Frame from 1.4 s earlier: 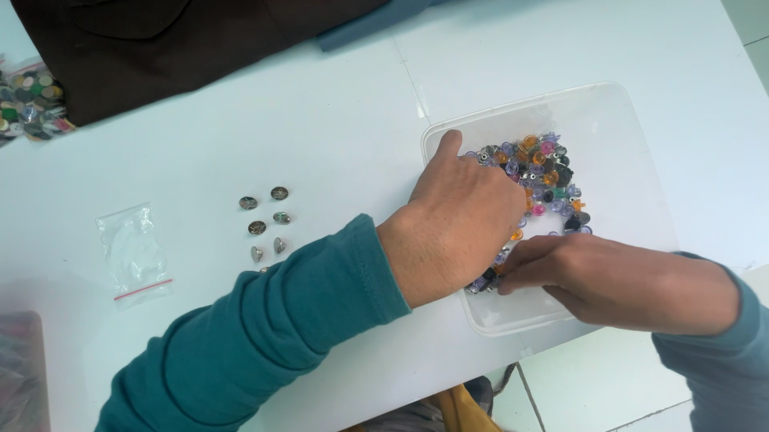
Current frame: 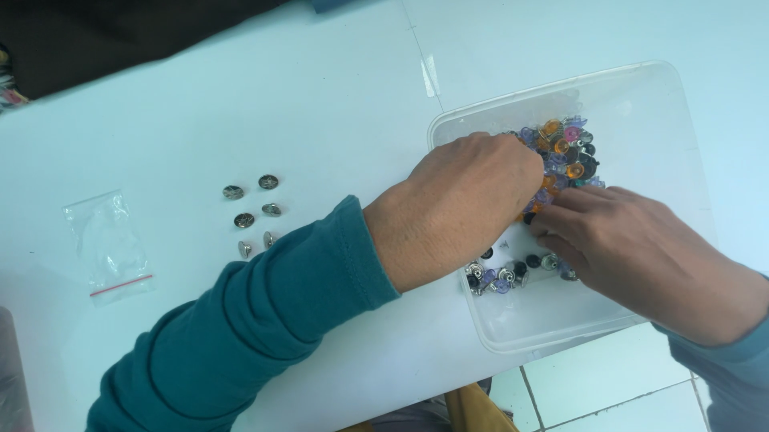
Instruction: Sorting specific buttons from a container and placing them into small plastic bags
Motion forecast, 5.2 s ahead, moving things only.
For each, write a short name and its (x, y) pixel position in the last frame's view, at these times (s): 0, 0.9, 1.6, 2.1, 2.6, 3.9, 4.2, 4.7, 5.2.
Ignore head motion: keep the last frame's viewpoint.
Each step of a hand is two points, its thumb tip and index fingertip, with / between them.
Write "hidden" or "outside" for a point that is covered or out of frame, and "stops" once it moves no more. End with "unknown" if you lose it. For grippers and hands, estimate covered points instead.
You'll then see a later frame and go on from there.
round metallic button: hidden hidden (339, 305) (269, 301) (266, 308) hidden (251, 299) stops
round metallic button: hidden hidden (425, 307) (275, 320) (275, 321) hidden hidden hidden hidden
left hand: (482, 199)/(493, 214) (524, 187)/(513, 184) (317, 329)/(298, 329) (251, 316)/(241, 316) (241, 322)/(236, 320) (323, 351)/(322, 337) (504, 274)/(517, 273) (470, 155)/(491, 168) (460, 169)/(484, 178)
right hand: (544, 239)/(537, 231) (577, 241)/(598, 252) (448, 310)/(454, 288) (291, 318)/(297, 306) (289, 310)/(294, 301) (359, 371)/(347, 356) (568, 267)/(564, 242) (540, 247)/(512, 221) (563, 238)/(550, 221)

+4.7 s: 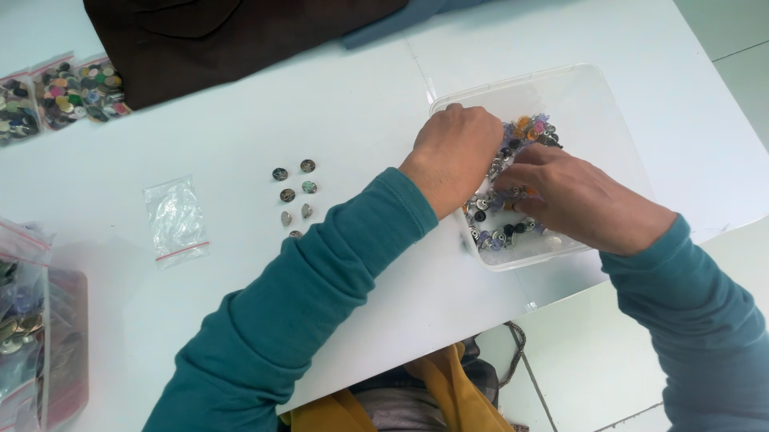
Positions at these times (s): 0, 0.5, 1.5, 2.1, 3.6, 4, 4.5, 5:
round metallic button: hidden hidden hidden hidden (509, 117) (352, 223) (289, 309) (283, 308)
round metallic button: hidden hidden hidden hidden hidden (426, 255) (320, 296) (308, 297)
left hand: (459, 145)/(475, 155) (452, 158)/(471, 163) (465, 166)/(474, 177) (487, 138)/(487, 137) (503, 124)/(493, 122) (346, 227)/(339, 220) (282, 315)/(277, 310) (277, 313)/(272, 302)
right hand: (518, 207)/(494, 189) (534, 195)/(523, 186) (524, 183)/(507, 184) (572, 152)/(551, 146) (504, 195)/(504, 174) (420, 269)/(418, 245) (320, 306)/(312, 293) (316, 314)/(302, 291)

